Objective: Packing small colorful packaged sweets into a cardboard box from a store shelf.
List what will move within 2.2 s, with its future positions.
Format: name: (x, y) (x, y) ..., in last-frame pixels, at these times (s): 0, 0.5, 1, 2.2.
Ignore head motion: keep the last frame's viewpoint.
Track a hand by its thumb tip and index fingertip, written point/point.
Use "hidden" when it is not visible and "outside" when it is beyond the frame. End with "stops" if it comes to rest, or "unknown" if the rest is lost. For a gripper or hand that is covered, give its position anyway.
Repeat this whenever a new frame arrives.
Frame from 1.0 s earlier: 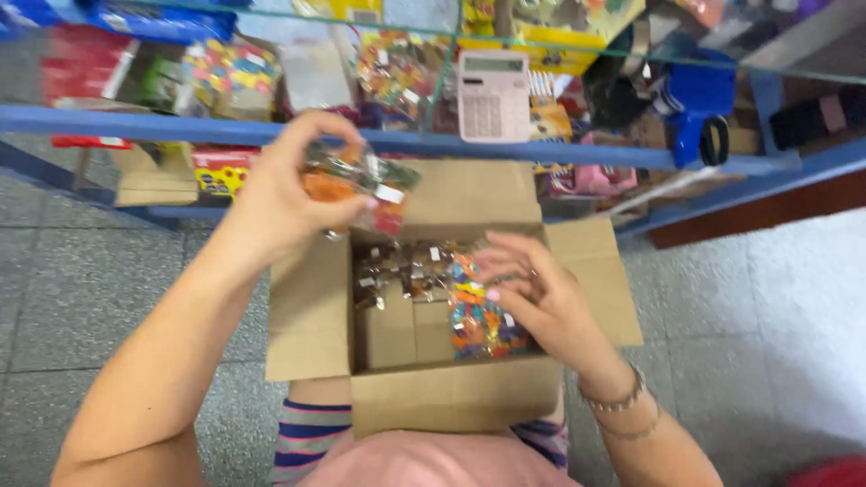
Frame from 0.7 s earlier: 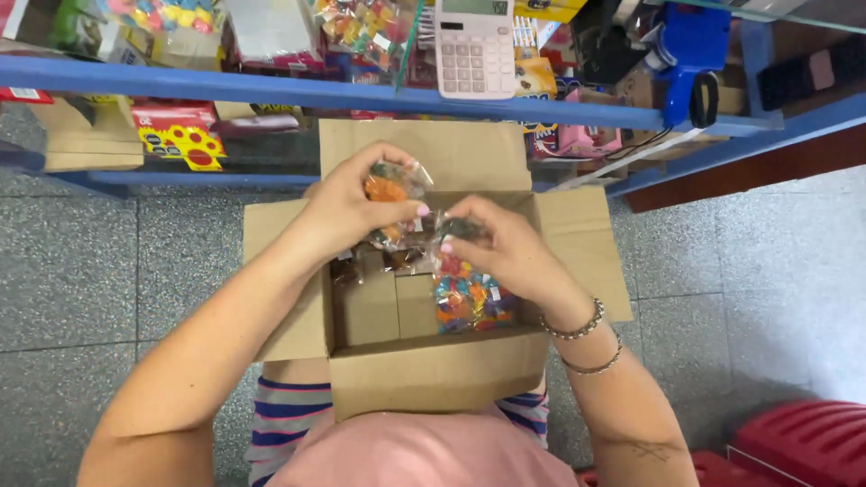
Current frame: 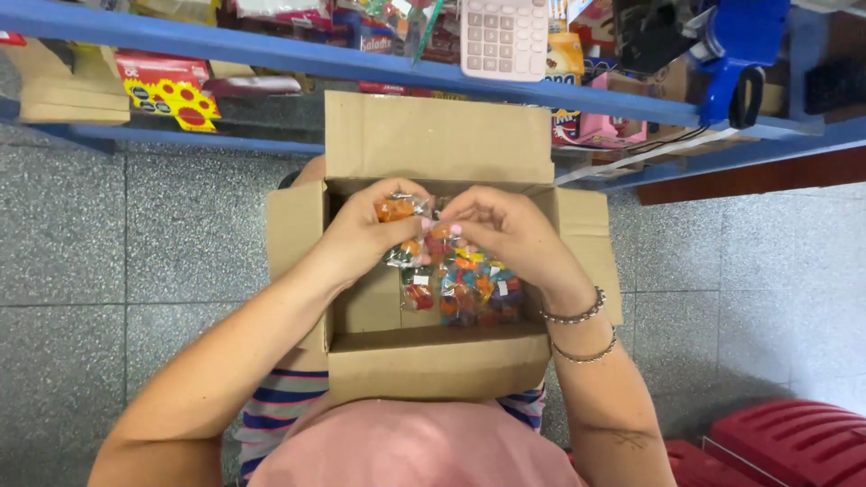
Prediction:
bunch of small gummy candy packets: (403, 223) (384, 210) (409, 235) (418, 243)
small orange and green gummy packet: (430, 243) (418, 265) hidden (416, 303)
left hand: (430, 227)/(432, 201) (406, 200)/(406, 175) (427, 244)/(432, 188) (425, 252)/(427, 205)
right hand: (452, 231)/(441, 216) (431, 260)/(432, 235) (433, 233)/(431, 206) (439, 269)/(438, 258)

